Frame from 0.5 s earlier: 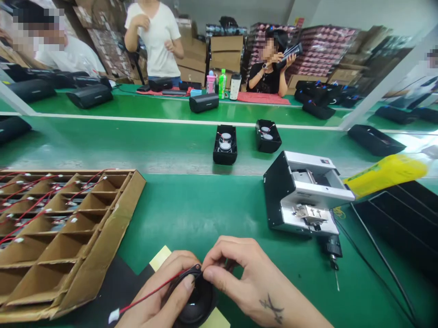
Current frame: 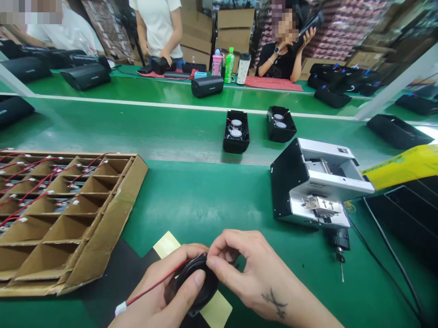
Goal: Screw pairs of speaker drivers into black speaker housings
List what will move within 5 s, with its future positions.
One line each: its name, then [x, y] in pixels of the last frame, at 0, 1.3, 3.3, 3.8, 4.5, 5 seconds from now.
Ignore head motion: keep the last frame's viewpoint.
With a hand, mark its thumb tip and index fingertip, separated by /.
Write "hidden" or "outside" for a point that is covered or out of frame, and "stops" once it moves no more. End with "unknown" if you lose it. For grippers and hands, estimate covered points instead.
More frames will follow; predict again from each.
speaker driver with red wire: [197, 284] [201, 279] hidden hidden [208, 309] [211, 309]
thin black foam strip: [205, 260] [210, 258] [222, 273] [209, 275] [212, 281] [215, 279]
left hand: [203, 269]/[210, 251] [199, 258]/[208, 261] unknown
right hand: [211, 259]/[212, 268] [220, 254]/[224, 266] [212, 303]/[212, 293] [215, 272]/[213, 276] [219, 280]/[225, 288] [222, 279]/[227, 289]

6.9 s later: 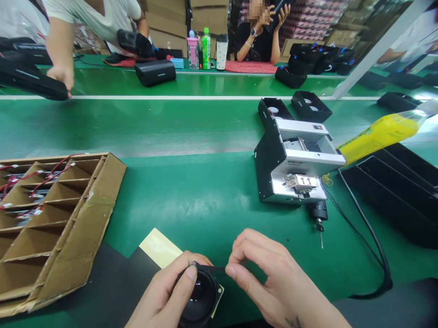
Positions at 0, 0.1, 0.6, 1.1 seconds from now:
right hand: [231, 263]/[237, 276] [230, 264]/[237, 279] [229, 270]/[237, 287] [227, 272]/[223, 282]

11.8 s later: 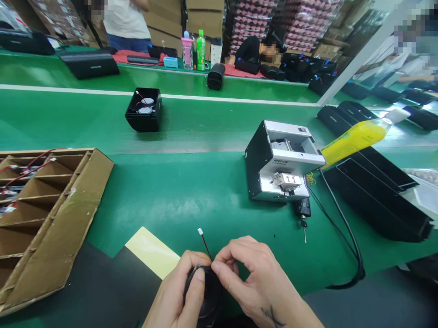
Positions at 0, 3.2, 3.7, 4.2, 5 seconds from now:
speaker driver with red wire: hidden outside hidden [68, 282] [111, 244]
yellow backing sheet with black foam: [147, 264] [147, 264] [147, 262] [147, 259] [222, 257]

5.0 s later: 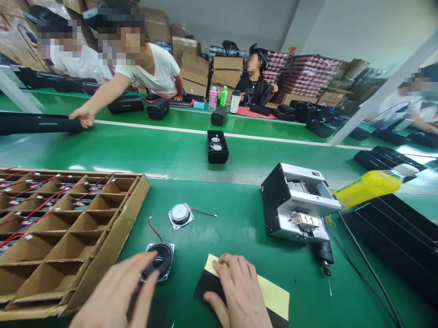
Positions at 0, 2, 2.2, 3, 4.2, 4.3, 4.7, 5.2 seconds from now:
speaker driver with red wire: [159, 261] [154, 263] [154, 263] hidden hidden [193, 318] outside outside
yellow backing sheet with black foam: [243, 296] [187, 300] [184, 299] [171, 295] stops
thin black foam strip: hidden [202, 303] [252, 279] [259, 270] [203, 286] [201, 293] [198, 295] [198, 296]
right hand: [210, 286]/[213, 267] [213, 287]/[211, 296] [290, 244]/[280, 247] [255, 246]/[246, 252] [207, 287]/[208, 295] [205, 292]/[205, 300] [203, 292]/[204, 307] [204, 297]/[202, 313]

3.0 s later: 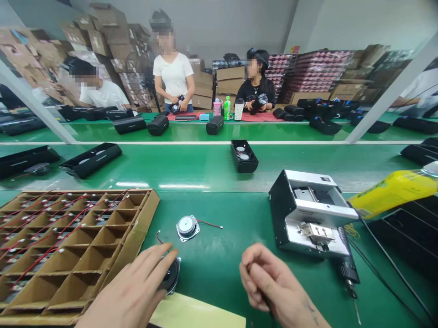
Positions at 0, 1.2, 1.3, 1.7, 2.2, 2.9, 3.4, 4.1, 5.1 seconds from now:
thin black foam strip: [259, 290] [203, 305] [201, 311] [198, 313] [199, 314] [204, 314] [203, 320] [208, 323] [213, 326]
right hand: [253, 263]/[246, 268] [206, 305]/[207, 314] [205, 311]/[205, 320] [203, 311]/[204, 327] [205, 317]/outside [213, 312]/[209, 315] [215, 312]/outside [220, 317]/outside [226, 319]/outside

